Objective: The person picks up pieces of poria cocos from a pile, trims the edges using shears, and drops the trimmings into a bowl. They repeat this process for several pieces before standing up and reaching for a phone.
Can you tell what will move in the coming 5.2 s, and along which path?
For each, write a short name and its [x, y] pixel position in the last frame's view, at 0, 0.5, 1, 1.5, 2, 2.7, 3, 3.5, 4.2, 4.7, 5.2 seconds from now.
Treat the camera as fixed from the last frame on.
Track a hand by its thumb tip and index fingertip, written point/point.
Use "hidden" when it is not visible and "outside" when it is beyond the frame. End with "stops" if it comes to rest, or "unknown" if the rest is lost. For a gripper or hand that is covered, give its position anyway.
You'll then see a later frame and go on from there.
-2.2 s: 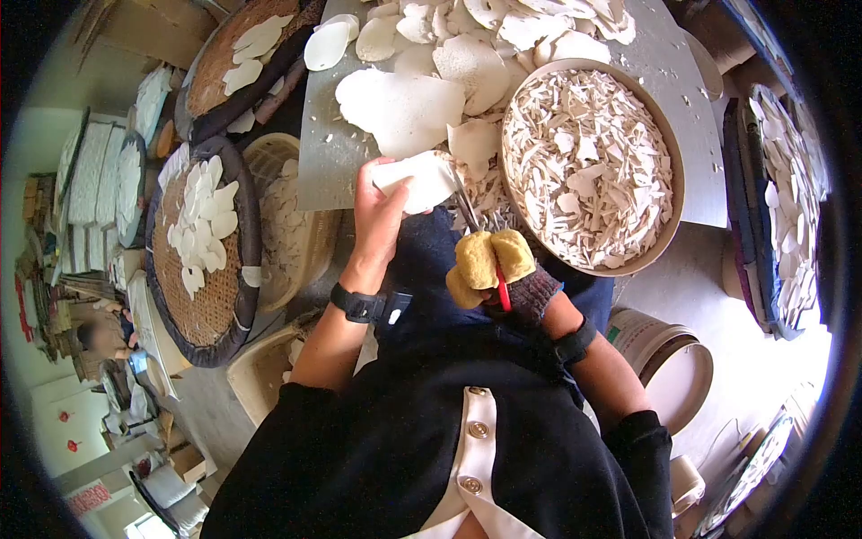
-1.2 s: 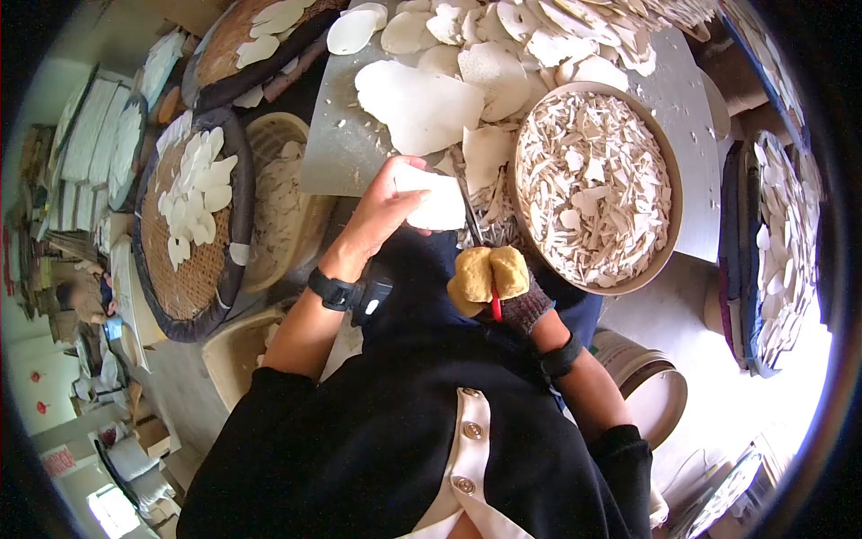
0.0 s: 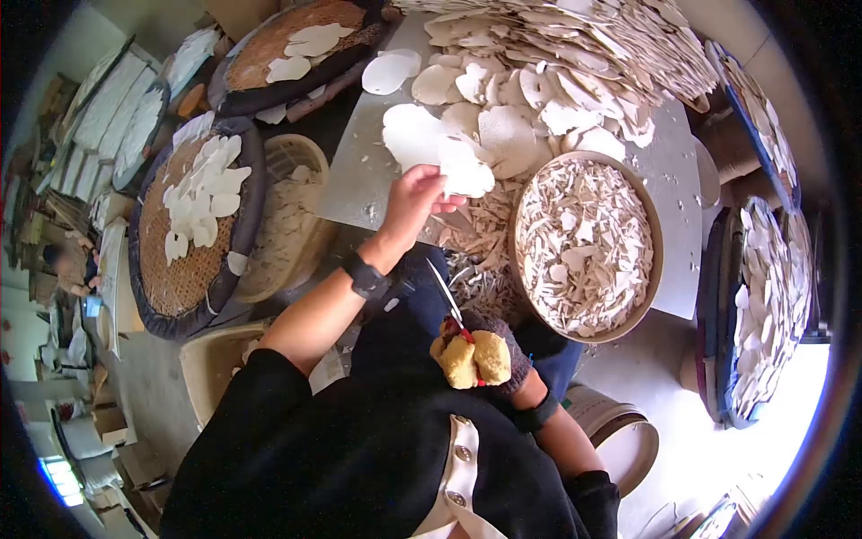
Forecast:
shears with yellow padded handles: [466, 337] [466, 333] [459, 330] [489, 335] [491, 340] [492, 329] [486, 321] [492, 293] [469, 306] [460, 326] [463, 331]
ragged white poria piece: [465, 168] [454, 192] hidden hidden hidden hidden hidden hidden hidden hidden hidden
small triangular poria piece: hidden hidden hidden hidden hidden [449, 156] [446, 160] [472, 245] [425, 231] hidden hidden
brown-stained poria slice: hidden hidden hidden hidden hidden [468, 157] [466, 161] [466, 161] [466, 161] [461, 162] [449, 161]
left hand: [447, 179]/[450, 175] [441, 203]/[441, 187] [248, 309]/[254, 300] [463, 69]/[463, 65] [488, 55]/[486, 37] [432, 180]/[443, 158] [437, 165]/[434, 155] [464, 246]/[465, 227] [412, 225]/[417, 211] [443, 137]/[441, 130] [416, 143]/[416, 139]
right hand: [453, 352]/[449, 337] [454, 347]/[448, 335] [456, 347]/[448, 335] [479, 359]/[472, 341] [488, 351]/[479, 345] [485, 337]/[478, 327] [479, 335]/[472, 325] [487, 300]/[470, 290] [459, 326]/[455, 311] [452, 357]/[454, 328] [457, 362]/[457, 333]

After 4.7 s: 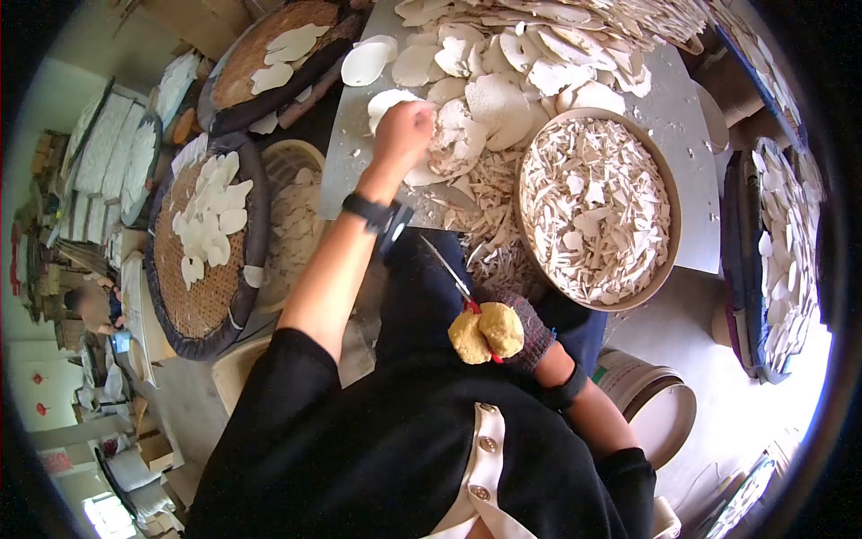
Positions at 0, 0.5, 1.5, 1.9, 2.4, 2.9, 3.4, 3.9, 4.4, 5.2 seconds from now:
shears with yellow padded handles: [475, 310] [479, 314] [486, 310] [496, 308] [494, 305] [495, 308] [497, 304] [504, 266] [488, 255] [488, 245]
large jagged poria slice: [455, 55] [455, 55] [455, 55] [454, 53] [442, 65] [440, 116] [457, 155] [478, 197] [469, 197] [453, 205]
left hand: [430, 117]/[427, 110] [402, 128]/[403, 124] [339, 153]/[338, 138] [445, 57]/[444, 61] [404, 85]/[404, 79] [417, 147]/[401, 121] [422, 177]/[414, 150] [448, 215]/[441, 183] [449, 204]/[446, 174] [449, 210]/[449, 181]
right hand: [471, 343]/[470, 313] [477, 348]/[474, 318] [488, 330]/[480, 319] [492, 328]/[487, 316] [488, 326]/[485, 322] [488, 336]/[487, 323] [504, 317]/[489, 313] [506, 276]/[487, 273] [471, 282]/[462, 270] [470, 283]/[463, 257]

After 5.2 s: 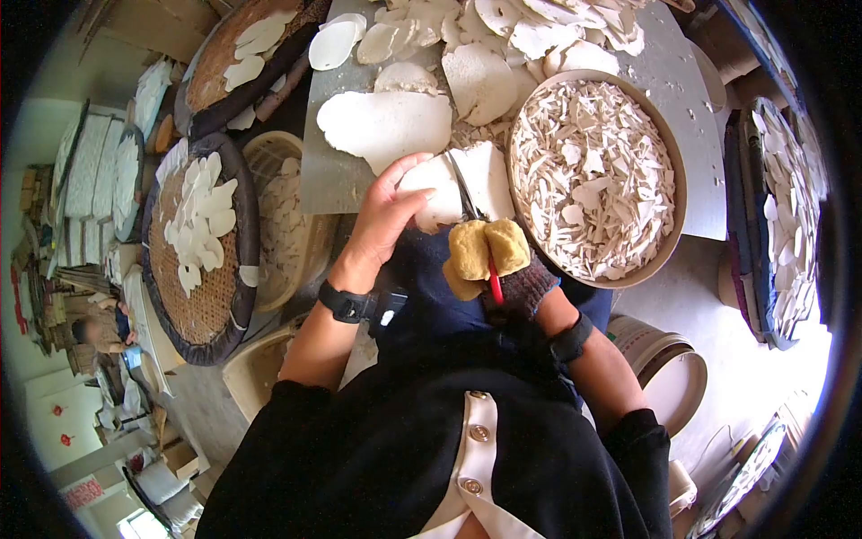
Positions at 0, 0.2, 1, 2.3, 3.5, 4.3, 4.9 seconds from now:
shears with yellow padded handles: [481, 226] [483, 231] [482, 241] [488, 249] [486, 246] [504, 254] [500, 296]
large jagged poria slice: [439, 189] [431, 193] [424, 177] [428, 187] [440, 192] [438, 184] [733, 266]
left hand: [434, 195]/[432, 163] [429, 196]/[427, 161] [418, 182]/[410, 159] [426, 189]/[402, 165] [435, 189]/[438, 171] [416, 201]/[436, 194] [658, 250]/[686, 208]
right hand: [465, 269]/[455, 242] [464, 270]/[458, 244] [465, 274]/[458, 257] [473, 275]/[466, 262] [472, 276]/[462, 264] [522, 260]/[496, 253] [497, 317]/[494, 318]

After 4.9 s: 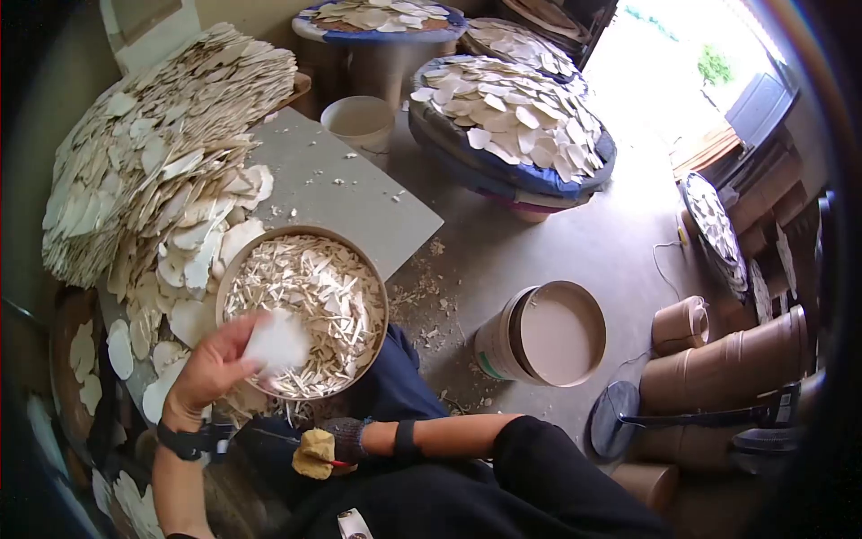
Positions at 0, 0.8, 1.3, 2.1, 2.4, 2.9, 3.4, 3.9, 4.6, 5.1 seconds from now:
shears with yellow padded handles: [302, 446] [302, 442] [310, 456] [320, 436] [322, 428] [321, 431] [325, 422] [322, 428] [334, 413] [320, 433]
left hand: [259, 375]/[265, 328] [182, 440]/[181, 431] [234, 398]/[229, 404] [212, 412]/[191, 400] [221, 417]/[194, 400] stops
right hand: [309, 459]/[317, 459] [310, 444]/[306, 454] [320, 469]/[310, 464] [333, 449]/[321, 449] [341, 451]/[329, 451] [339, 453]/[330, 450] [346, 445]/[332, 438] [342, 454]/[329, 448] [353, 439]/[342, 431] [338, 463]/[327, 453]

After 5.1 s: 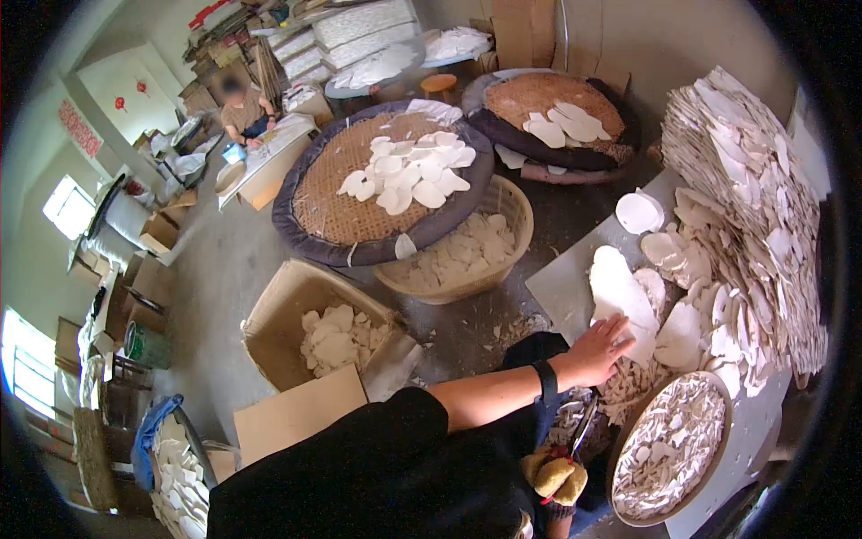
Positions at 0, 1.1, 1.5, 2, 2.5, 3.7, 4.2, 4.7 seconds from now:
shears with yellow padded handles: [568, 458] [599, 452] [606, 443] [608, 446] [597, 437] [601, 443] [603, 444] [597, 434]
oblong half slice of poria: hidden [643, 368] [625, 399] [626, 386] [615, 379] [617, 402] [617, 394] [620, 389]
left hand: [612, 368]/[632, 339] [633, 369]/[636, 352] [616, 403]/[628, 379] [618, 374]/[629, 373] [614, 382]/[624, 349] [613, 404]/[631, 383] [619, 389]/[630, 362] [622, 385]/[631, 365]
right hand: [534, 468]/[542, 455] [597, 465]/[594, 450] [600, 448]/[596, 432] [607, 456]/[596, 443] [595, 447]/[590, 436] [582, 450]/[581, 436] [581, 452]/[586, 439] [580, 441]/[578, 426]

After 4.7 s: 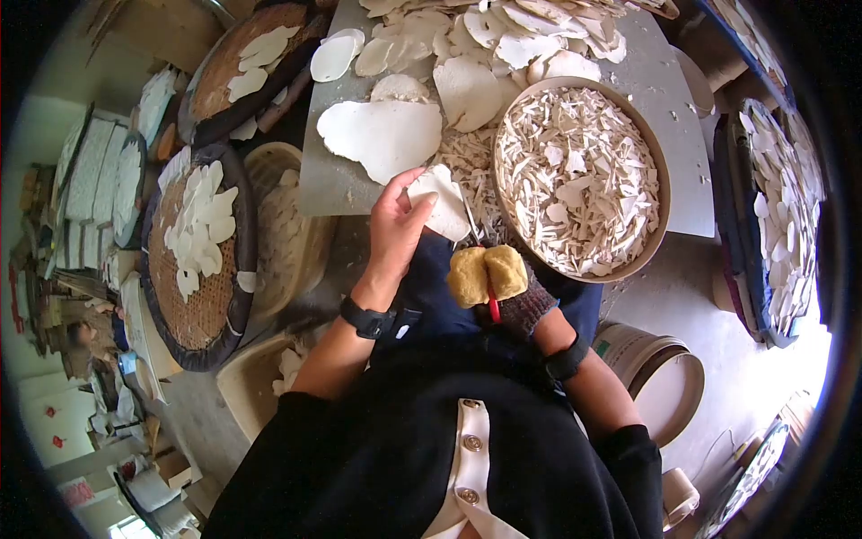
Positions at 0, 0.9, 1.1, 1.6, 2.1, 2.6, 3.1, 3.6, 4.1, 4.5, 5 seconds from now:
shears with yellow padded handles: [481, 251] [487, 249] [479, 255] [483, 269] [490, 281] [486, 277] [490, 281] [498, 288] [514, 246] [509, 250] [505, 257]
oblong half slice of poria: [440, 202] [437, 209] [425, 208] [237, 187] hidden hidden hidden hidden hidden hidden hidden
broad squarish poria slice: hidden hidden hidden [423, 22] [423, 22] [383, 20] [436, 83] [402, 64] [461, 189] [455, 197] [449, 199]
small stack of poria slices: [385, 54] [385, 54] [385, 54] [385, 54] [380, 50] [362, 70] [413, 119] [417, 112] stops
left hand: [434, 198]/[426, 172] [435, 201]/[435, 180] [423, 201]/[425, 180] [244, 171]/[235, 158] [404, 63]/[408, 35] [361, 39]/[364, 30] [414, 95]/[410, 79] [396, 66]/[396, 60] [449, 190]/[448, 156] [441, 199]/[432, 163] [436, 195]/[439, 164]
right hand: [470, 274]/[456, 264] [473, 279]/[458, 266] [467, 293]/[456, 279] [477, 298]/[466, 291] [484, 304]/[476, 300] [478, 303]/[470, 302] [489, 303]/[478, 292] [501, 301]/[492, 294] [525, 245]/[504, 241] [494, 271]/[483, 262] [501, 268]/[483, 265]

